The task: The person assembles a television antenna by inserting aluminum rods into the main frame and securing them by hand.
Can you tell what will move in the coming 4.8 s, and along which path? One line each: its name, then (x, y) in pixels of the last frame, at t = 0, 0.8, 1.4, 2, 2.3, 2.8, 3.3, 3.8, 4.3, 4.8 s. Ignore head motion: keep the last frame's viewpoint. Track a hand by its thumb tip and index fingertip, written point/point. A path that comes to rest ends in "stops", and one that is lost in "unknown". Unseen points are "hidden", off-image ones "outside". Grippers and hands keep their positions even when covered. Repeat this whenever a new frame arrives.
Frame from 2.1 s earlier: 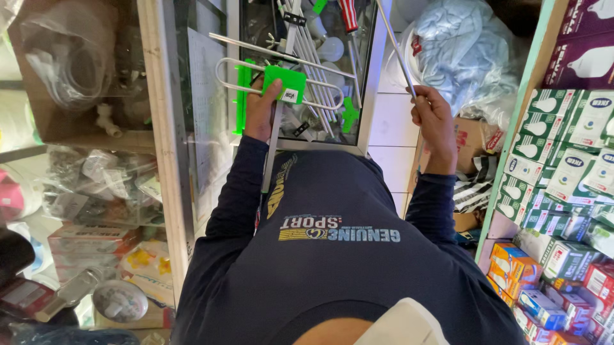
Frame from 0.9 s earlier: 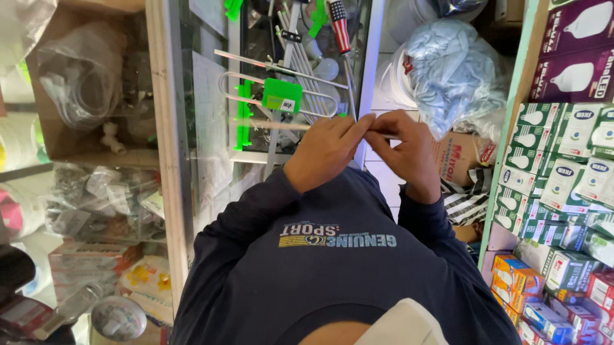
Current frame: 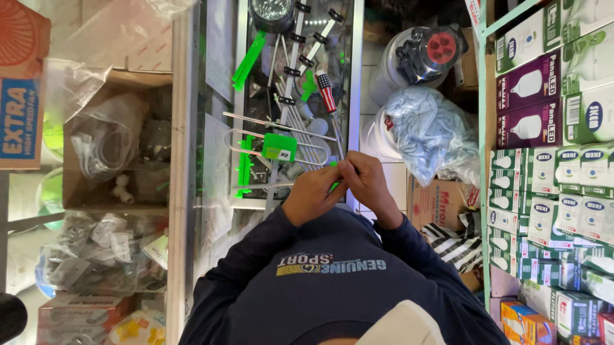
thin aluminum rod: (288, 159) (286, 161) (276, 169) (226, 204) (228, 196) (269, 156) (309, 144) (299, 161) (287, 187) (284, 201)
left hand: (347, 184)/(344, 178) (337, 179)/(332, 178) (298, 188)/(303, 181) (202, 228)/(208, 217) (195, 219)/(203, 207) (206, 145)/(220, 143) (360, 163)/(360, 134) (350, 167)/(349, 160) (344, 181)/(343, 174) (334, 179)/(334, 173)
right hand: (341, 161)/(348, 172) (343, 176)/(343, 169) (362, 99)/(362, 95) (336, 56)/(337, 52) (332, 64)/(333, 53) (336, 158)/(318, 161) (376, 150)/(374, 150) (354, 167)/(353, 160) (346, 178)/(343, 172) (341, 178)/(338, 169)

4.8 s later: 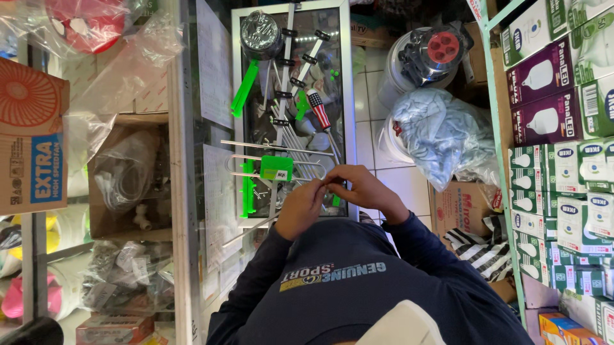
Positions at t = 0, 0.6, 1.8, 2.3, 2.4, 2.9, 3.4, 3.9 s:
thin aluminum rod: (276, 216) (263, 219) (247, 217) (244, 212) (244, 211) (244, 202) stops
left hand: (324, 190)/(324, 183) (318, 188)/(315, 188) (286, 179)/(285, 174) (282, 177)/(279, 172) (282, 177)/(279, 172) (283, 172)/(281, 169) stops
right hand: (330, 189)/(327, 180) (320, 191)/(319, 183) (343, 103)/(344, 100) (331, 79)/(333, 75) (329, 79)/(329, 74) (318, 77)/(314, 63) (319, 57)/(319, 54) (319, 57)/(316, 43)

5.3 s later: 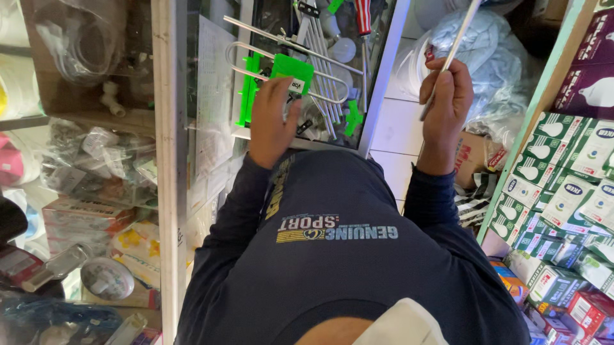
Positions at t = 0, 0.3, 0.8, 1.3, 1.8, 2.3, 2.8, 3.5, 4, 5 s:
antenna frame with green box: (292, 75) (292, 75) (292, 75) (304, 74) (304, 69) (313, 76) (307, 93) (301, 94) (301, 98) (303, 100)
thin aluminum rod: (457, 43) (387, 30) (375, 38) (321, 21) (302, 13) (315, 15) (368, 26) (377, 64) (376, 53) (366, 51)
left hand: (299, 102)/(290, 77) (286, 91)/(274, 72) (306, 40)/(292, 34) (278, 100)/(266, 91) (294, 100)/(286, 88) (285, 57)/(302, 54) (311, 42)/(331, 46) (304, 42)/(326, 42) (308, 50)/(325, 49) (309, 51)/(326, 53)
right hand: (446, 72)/(431, 68) (404, 73)/(400, 66) (410, 86)/(412, 81) (346, 59)/(344, 48) (330, 47)/(330, 47) (339, 57)/(335, 54) (391, 75)/(387, 64) (412, 96)/(413, 87) (426, 78)/(423, 71) (409, 72)/(409, 70)

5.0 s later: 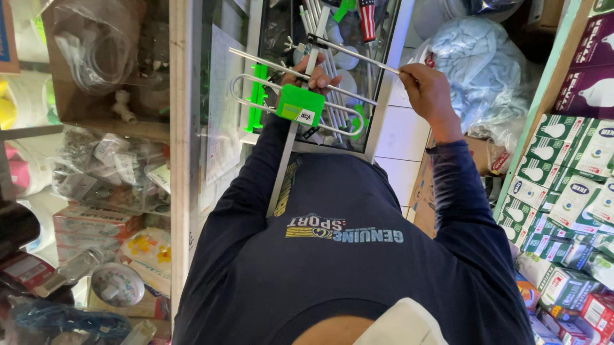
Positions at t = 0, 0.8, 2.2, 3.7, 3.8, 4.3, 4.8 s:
antenna frame with green box: (300, 105) (301, 105) (316, 113) (304, 107) (305, 107) (305, 104) (292, 103)
thin aluminum rod: (359, 57) (353, 54) (325, 38) (324, 43) (324, 43) (325, 40) (316, 28)
left hand: (304, 58)/(321, 59) (304, 57)/(318, 59) (326, 65)/(343, 69) (312, 60)/(327, 61) (312, 60)/(326, 61) (312, 60)/(329, 58) (297, 48)/(317, 45)
right hand: (401, 74)/(402, 72) (397, 72)/(399, 73) (366, 67)/(365, 67) (394, 64)/(390, 72) (394, 63)/(389, 72) (406, 62)/(391, 68) (342, 106)/(340, 84)

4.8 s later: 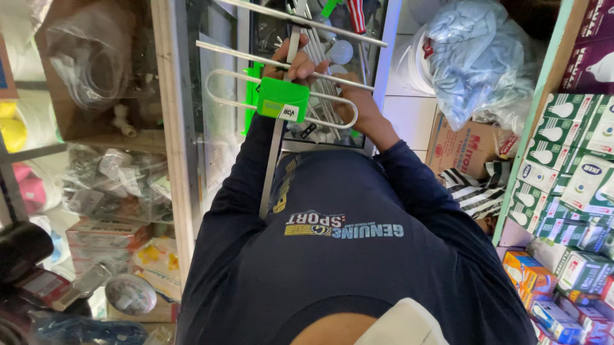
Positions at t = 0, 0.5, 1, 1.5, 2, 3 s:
thin aluminum rod: (301, 21) (291, 34) (301, 37) (297, 37) stops
left hand: (285, 44)/(303, 39) (281, 54)/(299, 52) (288, 58)/(309, 55) (286, 58)/(308, 51) (277, 57)/(302, 56) (277, 126)/(290, 128)
right hand: (336, 100)/(334, 77) (334, 93)/(333, 70) (330, 95)/(324, 76) (359, 90)/(355, 84) (354, 110)/(348, 102) (372, 63)/(372, 61)

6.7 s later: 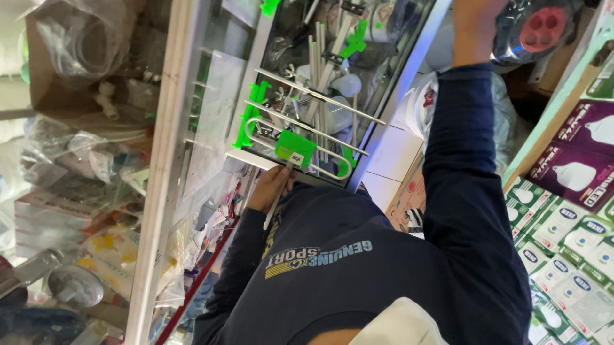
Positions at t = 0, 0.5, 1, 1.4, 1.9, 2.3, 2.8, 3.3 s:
antenna frame with green box: (295, 149) (302, 151) (300, 156) (334, 211) stops
thin aluminum rod: (320, 97) (327, 98) (324, 102) (358, 147) stops
thin aluminum rod: hidden hidden hidden (371, 136) (391, 209) (424, 330) (446, 294) (443, 259)
left hand: (286, 170)/(295, 177) (291, 172)/(299, 178) (284, 184)/(284, 183) (326, 183)/(328, 154) (409, 302)/(425, 294) outside outside (538, 299)/(569, 303)

